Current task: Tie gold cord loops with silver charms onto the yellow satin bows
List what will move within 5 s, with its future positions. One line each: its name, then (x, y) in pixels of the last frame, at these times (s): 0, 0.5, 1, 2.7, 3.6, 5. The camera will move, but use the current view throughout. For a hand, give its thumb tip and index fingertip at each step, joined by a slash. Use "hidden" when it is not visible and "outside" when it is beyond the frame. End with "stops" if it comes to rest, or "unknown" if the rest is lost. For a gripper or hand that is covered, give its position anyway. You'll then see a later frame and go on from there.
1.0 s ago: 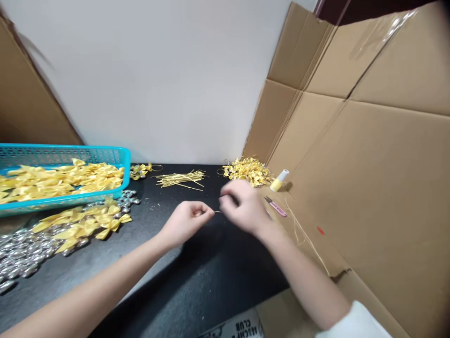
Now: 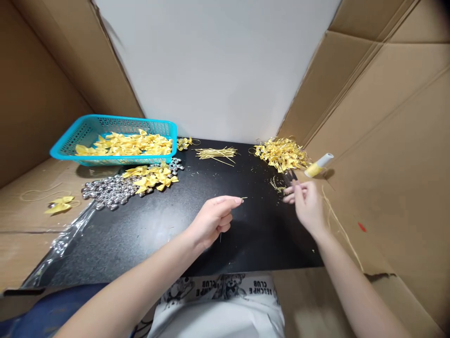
thin gold cord: (243, 198) (248, 200) (252, 201) (224, 165) (210, 187) (241, 177)
pink thread snips: (293, 182) (252, 207) (254, 206) (301, 188) (313, 196) (313, 196)
left hand: (243, 200)/(236, 205) (248, 202)/(237, 209) (251, 205)/(244, 211) (221, 160)/(218, 168) (210, 184)/(207, 194) (175, 179)/(172, 183)
right hand: (294, 186)/(290, 187) (257, 209)/(247, 214) (259, 207)/(249, 215) (297, 187)/(300, 189) (218, 181)/(218, 182) (243, 182)/(241, 187)

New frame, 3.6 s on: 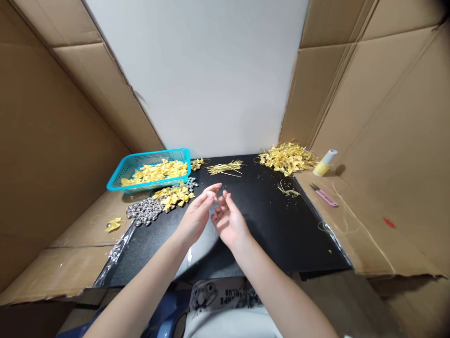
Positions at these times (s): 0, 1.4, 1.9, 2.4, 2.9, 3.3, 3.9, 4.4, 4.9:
thin gold cord: (217, 197) (245, 185) hidden hidden hidden (236, 199) (237, 203) (233, 208) (232, 208)
yellow satin bow: hidden (191, 194) (195, 182) (221, 195) (222, 198) (227, 196) (230, 201) (226, 202) (224, 202)
left hand: (215, 194)/(215, 203) (192, 195)/(191, 198) (199, 182)/(196, 186) (222, 194)/(222, 193) (225, 200)/(222, 200) (228, 201)/(226, 202) (228, 207)/(230, 198) (221, 202)/(228, 198) (222, 203)/(225, 197)
right hand: (225, 191)/(225, 192) (247, 190)/(247, 195) unknown

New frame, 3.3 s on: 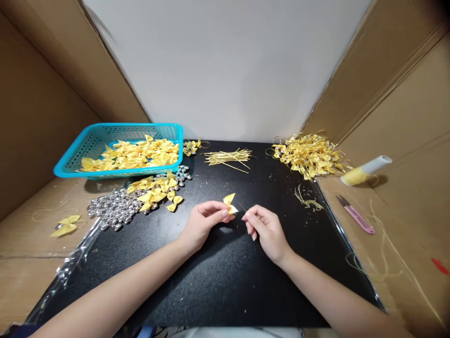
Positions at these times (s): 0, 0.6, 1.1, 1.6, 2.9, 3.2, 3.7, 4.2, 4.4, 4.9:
thin gold cord: (243, 210) (243, 215) (238, 224) (237, 225) (237, 227) (237, 226) (237, 228) stops
yellow satin bow: (231, 204) (234, 213) (231, 219) (227, 218) (226, 220) (226, 221) (226, 222) (226, 223) (227, 224) (231, 229)
left hand: (231, 213)/(228, 211) (231, 223)/(234, 207) (223, 221)/(233, 211) (225, 222)/(229, 209) (225, 223)/(225, 215) (226, 226)/(227, 214) (226, 227)/(226, 214) (226, 227)/(227, 217) (226, 228)/(227, 216) (229, 234)/(234, 219)
right hand: (246, 212)/(245, 224) (249, 217)/(254, 232) (245, 227)/(246, 239) (243, 229)/(244, 242) (242, 230)/(244, 243) (241, 229)/(241, 242) (242, 231)/(243, 245) (242, 232)/(245, 245) (243, 233)/(247, 246) (240, 234)/(243, 250)

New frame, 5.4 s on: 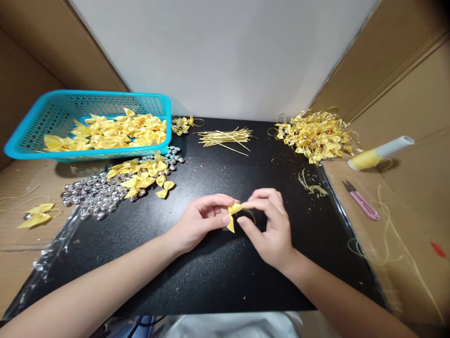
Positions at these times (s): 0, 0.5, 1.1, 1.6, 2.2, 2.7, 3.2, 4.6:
thin gold cord: (249, 212) (242, 217) (260, 202) (232, 211) (231, 212) (234, 212) (238, 215) (230, 208)
yellow satin bow: (233, 214) (236, 216) (238, 216) (222, 205) (221, 207) (222, 206) (233, 225) (243, 220)
silver charm: hidden hidden hidden hidden hidden hidden (233, 210) (251, 221)
left hand: (232, 221)/(232, 206) (234, 221)/(239, 206) (237, 220)/(244, 207) (220, 206)/(229, 198) (186, 171)/(184, 164) (210, 183)/(213, 179) (233, 209)/(233, 194) (222, 204)/(221, 208)
right hand: (240, 217)/(240, 215) (244, 210)/(242, 216) (281, 195)/(284, 193) (246, 219)/(247, 216) (241, 216)/(241, 214) (242, 210)/(244, 212) (237, 217)/(239, 224) (233, 225)/(233, 227)

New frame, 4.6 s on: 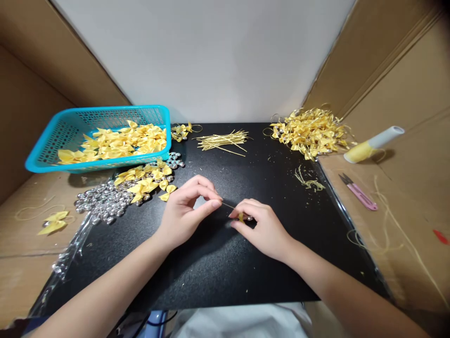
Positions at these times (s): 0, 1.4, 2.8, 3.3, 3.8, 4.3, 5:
thin gold cord: (229, 206) (239, 214) stops
yellow satin bow: (242, 217) (233, 210) (237, 209) stops
silver charm: (250, 218) (233, 215) (239, 217) stops
left hand: (219, 201)/(219, 206) (228, 211)/(226, 213) (236, 213)/(232, 215) stops
right hand: (233, 223)/(233, 224) (241, 205)/(239, 210) (247, 217)/(247, 218) stops

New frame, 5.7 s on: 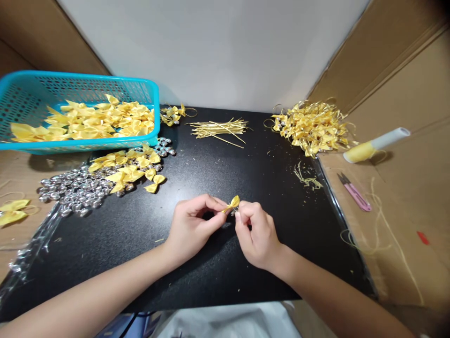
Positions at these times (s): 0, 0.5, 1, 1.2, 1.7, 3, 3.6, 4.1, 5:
thin gold cord: (236, 212) (231, 211) (235, 220) (232, 205) (252, 206) (246, 197) (249, 196) (248, 194) (247, 203)
yellow satin bow: (232, 204) (231, 204) (234, 210) (238, 215) (241, 219) (239, 219) (237, 213) (235, 212) (227, 212)
silver charm: (233, 212) (232, 216) (229, 220) (232, 221) (239, 224) (234, 217) (231, 215) (228, 213) (223, 214)
left hand: (228, 214)/(226, 218) (223, 214)/(224, 215) (223, 218)/(226, 223) (227, 222)/(230, 226) (235, 220)/(241, 220) (239, 219)/(237, 219) (242, 224)/(244, 215) (238, 220)/(234, 203) (242, 227)/(237, 215)
right hand: (242, 219)/(243, 229) (236, 223)/(236, 217) (230, 226)/(235, 206) (230, 223)/(236, 215) (268, 179)/(267, 184) (262, 177)/(264, 178) (265, 177)/(266, 173) (268, 175)/(268, 175) (267, 180)/(268, 182)

